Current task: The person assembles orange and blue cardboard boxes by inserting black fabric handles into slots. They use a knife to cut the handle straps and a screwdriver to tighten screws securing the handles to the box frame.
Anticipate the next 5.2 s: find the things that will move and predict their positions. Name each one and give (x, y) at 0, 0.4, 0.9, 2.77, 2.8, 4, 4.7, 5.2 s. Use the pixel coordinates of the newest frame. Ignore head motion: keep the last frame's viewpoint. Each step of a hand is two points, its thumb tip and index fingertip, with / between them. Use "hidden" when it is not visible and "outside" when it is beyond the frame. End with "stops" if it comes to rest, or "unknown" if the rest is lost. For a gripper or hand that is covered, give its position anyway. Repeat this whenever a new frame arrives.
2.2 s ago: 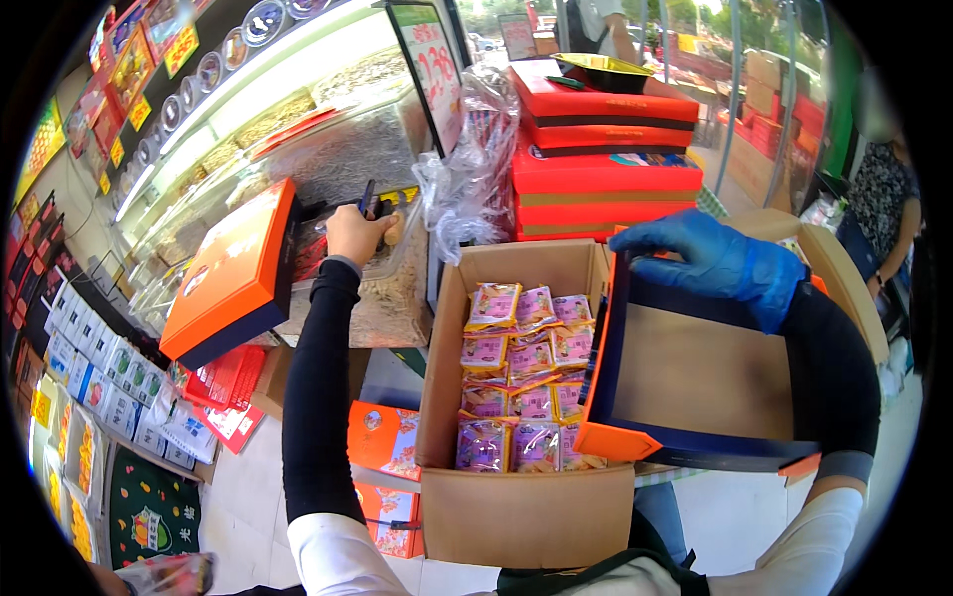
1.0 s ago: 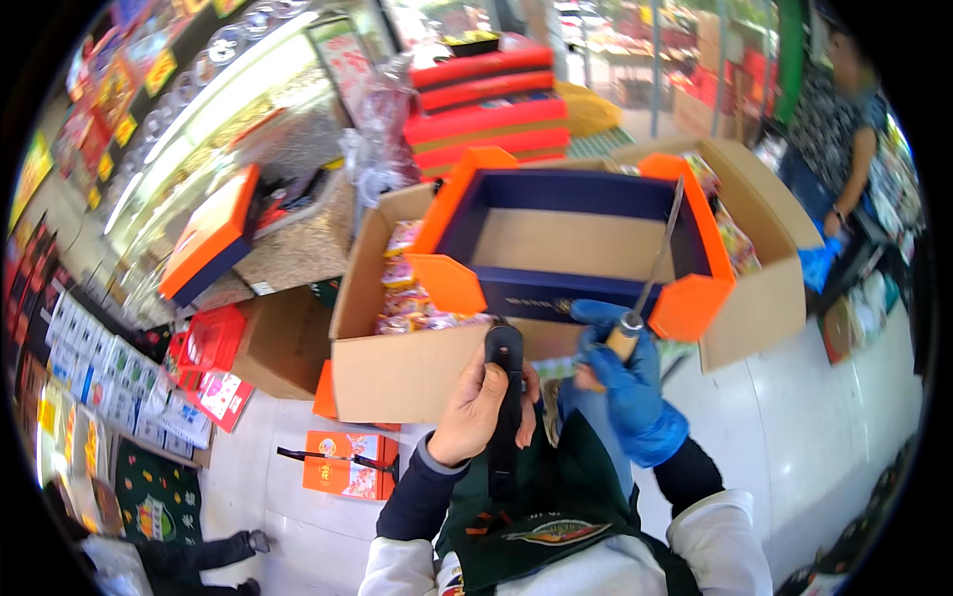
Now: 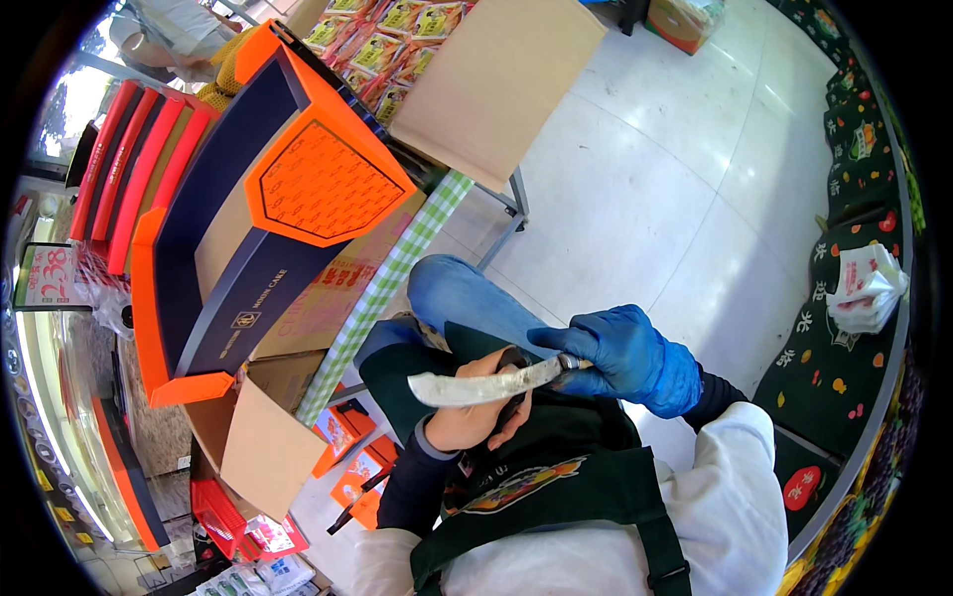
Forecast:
curved knife with wooden handle: (499, 384) (600, 247) (493, 391) (467, 301) (507, 255) (498, 339) (522, 273) (573, 243)
black slotted handle strap: (514, 384) (527, 394) (502, 378) (473, 400) (492, 423) (429, 384) (451, 290) (452, 301)
black slotted handle strap: (514, 384) (527, 394) (502, 378) (473, 400) (492, 423) (421, 382) (442, 328) (444, 321)
left hand: (515, 372)/(527, 386) (522, 383)/(530, 409) (495, 355)/(508, 385) (470, 401)/(487, 416) (475, 430)/(493, 435) (444, 376)/(434, 372) (476, 322)/(468, 309) (473, 324)/(456, 304)
right hand: (553, 389)/(543, 344) (619, 274)/(618, 262) (551, 385)/(541, 338) (529, 302)/(523, 272) (535, 275)/(532, 252) (500, 396)/(485, 371) (496, 339)/(489, 319) (536, 313)/(532, 277)

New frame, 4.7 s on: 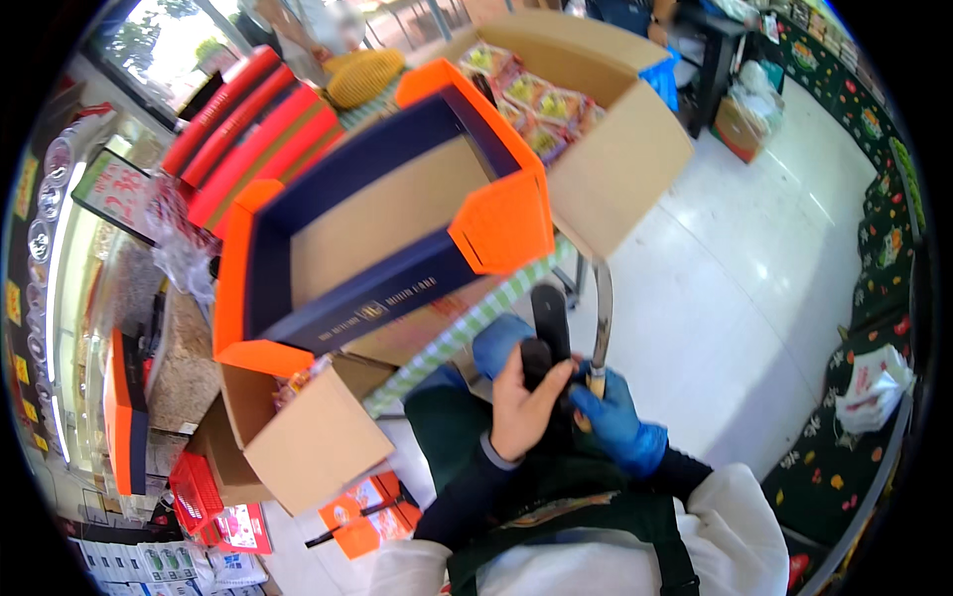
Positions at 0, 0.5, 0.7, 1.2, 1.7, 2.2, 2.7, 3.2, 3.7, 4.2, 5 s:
curved knife with wooden handle: (602, 335) (652, 316) (590, 353) (591, 354) (724, 266) (572, 358) (629, 288) (596, 363) (580, 419) (558, 419) (359, 480)
black slotted handle strap: (551, 335) (558, 342) (580, 332) (598, 349) (587, 394) (566, 358) (594, 391) (600, 355) (532, 410) (530, 454) (378, 439)
black slotted handle strap: (536, 365) (548, 356) (561, 363) (574, 380) (583, 398) (552, 380) (588, 396) (583, 375) (532, 410) (530, 454) (378, 439)
left hand: (566, 365)/(560, 354) (571, 363)/(560, 345) (566, 364)/(565, 325) (558, 379)/(579, 344) (577, 382)/(581, 366) (564, 370)/(566, 333) (567, 387)/(582, 357) (573, 390)/(590, 352) (539, 444)/(549, 422) (539, 457)/(535, 442) (381, 447)/(351, 404)
right hand: (570, 386)/(565, 369) (616, 365)/(616, 337) (617, 381)/(629, 316) (630, 375)/(644, 326) (735, 306)/(731, 302) (635, 378)/(651, 329) (675, 334)/(692, 296) (632, 385)/(646, 350) (579, 440)/(573, 417) (551, 447)/(536, 441) (412, 473)/(381, 434)

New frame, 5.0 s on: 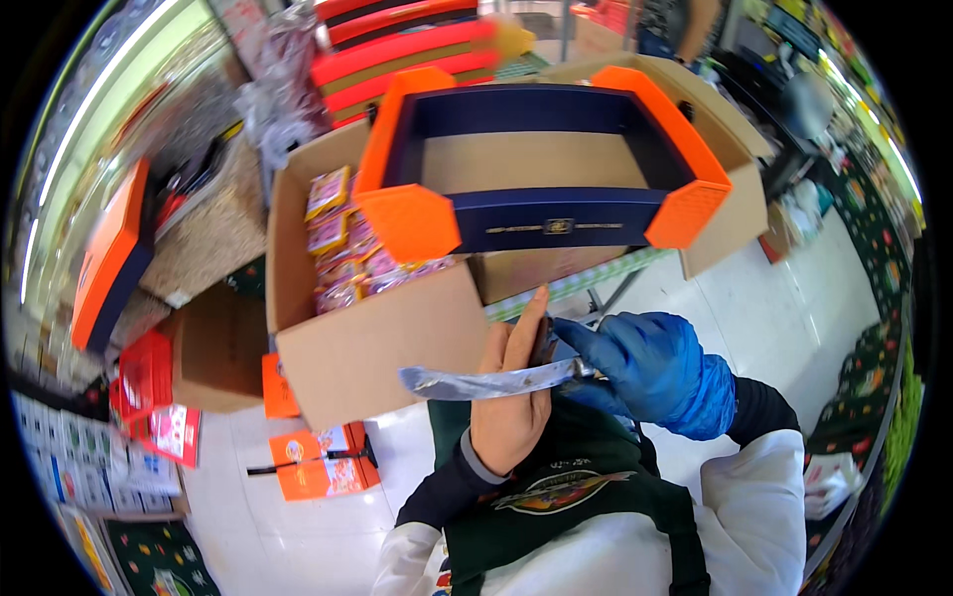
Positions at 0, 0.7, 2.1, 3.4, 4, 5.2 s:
curved knife with wooden handle: (503, 383) (641, 344) (563, 114) (399, 463) (425, 462) (405, 478)
black slotted handle strap: (542, 343) (664, 332) (524, 393) (418, 432) (450, 423) (432, 441)
black slotted handle strap: (542, 343) (664, 332) (524, 393) (418, 432) (450, 423) (432, 441)
left hand: (526, 356)/(542, 295) (642, 341)/(668, 301) (507, 367)/(536, 391) (429, 423)/(411, 415) (460, 419)/(444, 411) (426, 435)/(420, 425)
right hand: (569, 383)/(568, 332) (685, 366)/(700, 315) (665, 185)/(606, 93) (455, 438)/(414, 409) (506, 435)/(452, 400) (489, 439)/(434, 412)

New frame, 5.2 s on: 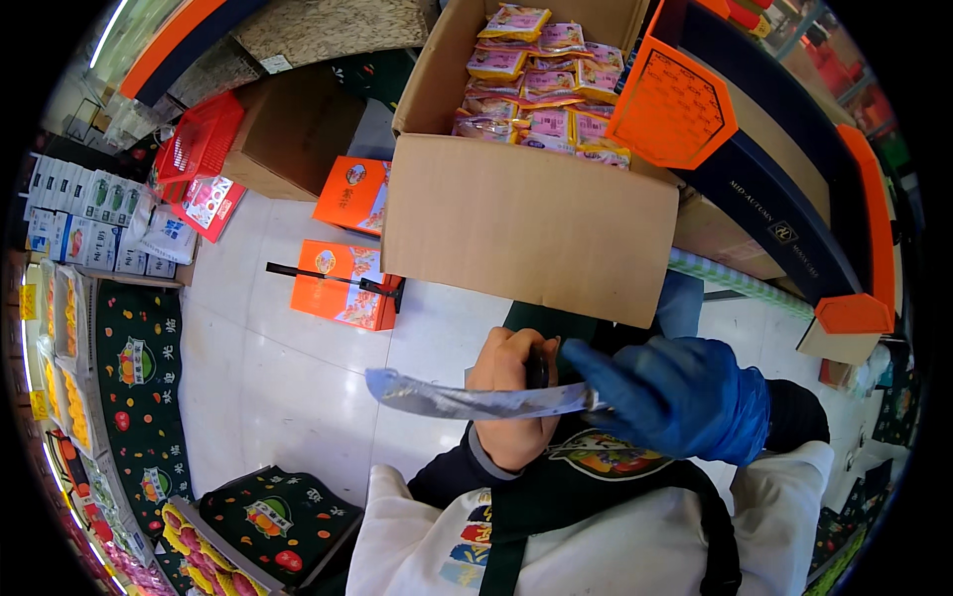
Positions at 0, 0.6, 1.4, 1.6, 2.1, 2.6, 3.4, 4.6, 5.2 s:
curved knife with wooden handle: (491, 402) (477, 409) (494, 399) (550, 305) (783, 351) (841, 523) (605, 19) outside outside
black slotted handle strap: (538, 365) (539, 367) (548, 363) (554, 388) (642, 330) (675, 351) (609, 368) (710, 167) hidden
black slotted handle strap: (538, 365) (539, 367) (548, 363) (554, 388) (642, 330) (675, 351) (609, 368) (710, 167) hidden
left hand: (532, 353)/(536, 340) (546, 353)/(542, 338) (561, 349)/(551, 335) (557, 361)/(560, 352) (652, 309)/(651, 330) (685, 347)/(679, 350) (610, 365)/(617, 367) outside unknown
right hand: (606, 402)/(586, 348) (585, 406)/(572, 360) (592, 414)/(591, 360) (640, 354)/(640, 304) (776, 413)/(801, 375) (826, 530)/(836, 502) (716, 117)/(670, 25) (806, 275)/(867, 156) unknown

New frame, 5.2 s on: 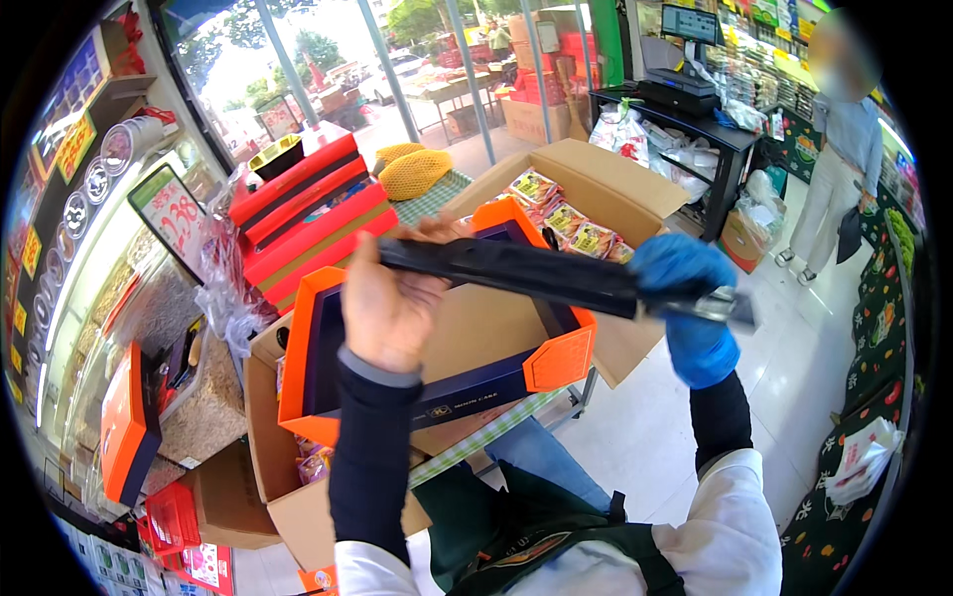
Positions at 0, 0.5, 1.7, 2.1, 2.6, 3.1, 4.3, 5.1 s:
orange and navy open gift box: (444, 335) (444, 335) (458, 312) (442, 327) (455, 344) (455, 384) (463, 381) (463, 381)
black slotted handle strap: (551, 276) (608, 148) (570, 157) (563, 161) (596, 164) (572, 144) (465, 153) (465, 153)
black slotted handle strap: (521, 274) (475, 277) (495, 296) (314, 207) (290, 417) (339, 525) (334, 459) (260, 325)
left hand: (359, 233)/(408, 224) (543, 242)/(542, 225) (566, 254)/(559, 245) (346, 225)/(331, 211) (304, 357)/(311, 348) (332, 456)/(332, 455) (234, 355)/(251, 354) (342, 433)/(304, 403)
right hand: (642, 310)/(651, 286) (627, 107)/(606, 102) (534, 155)/(535, 143) (546, 242)/(537, 222) (599, 239)/(569, 228) (582, 209)/(549, 204) (299, 437)/(261, 441) (231, 334)/(210, 327)

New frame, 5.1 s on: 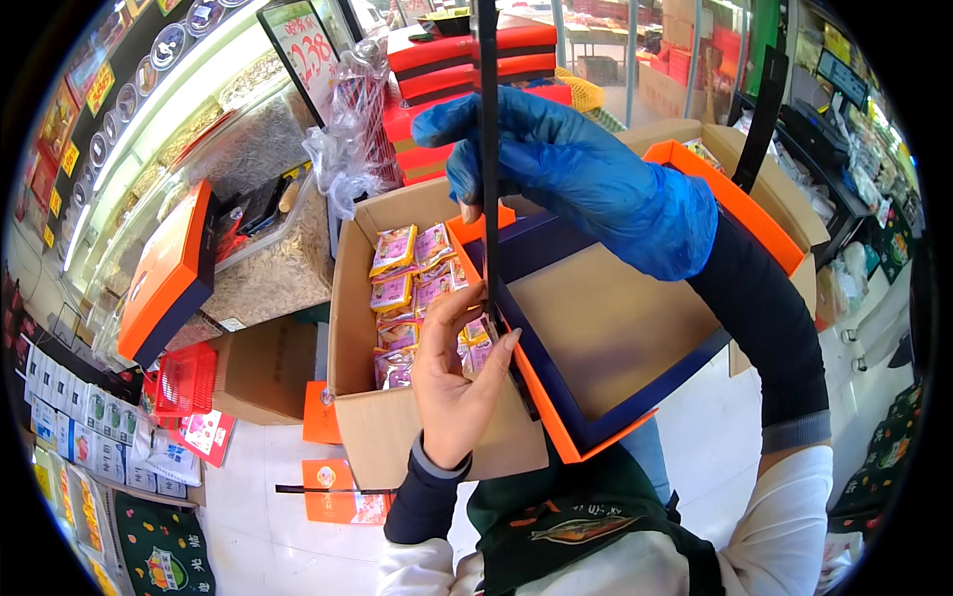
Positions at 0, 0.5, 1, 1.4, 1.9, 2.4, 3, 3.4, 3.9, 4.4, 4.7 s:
black slotted handle strap: (488, 164) (468, 150) (483, 146) (515, 152) (561, 145) (582, 158) (586, 170) (578, 175) (630, 204) (613, 226) (594, 219)
left hand: (511, 338)/(474, 287) (506, 336)/(473, 289) (508, 341)/(472, 297) (547, 371)/(507, 321) (569, 380)/(532, 338) (572, 382)/(534, 347) (572, 380)/(536, 345) (568, 380)/(533, 343) (574, 374)/(534, 336) stops
right hand: (497, 147)/(426, 133) (470, 170)/(405, 157) (486, 174)/(419, 153) (527, 196)/(447, 199) (597, 205)/(487, 193) (600, 209)/(501, 195) (604, 156)/(505, 167) (599, 180)/(491, 183) (609, 169)/(563, 177) (562, 212)/(510, 178) (534, 271)/(493, 237)

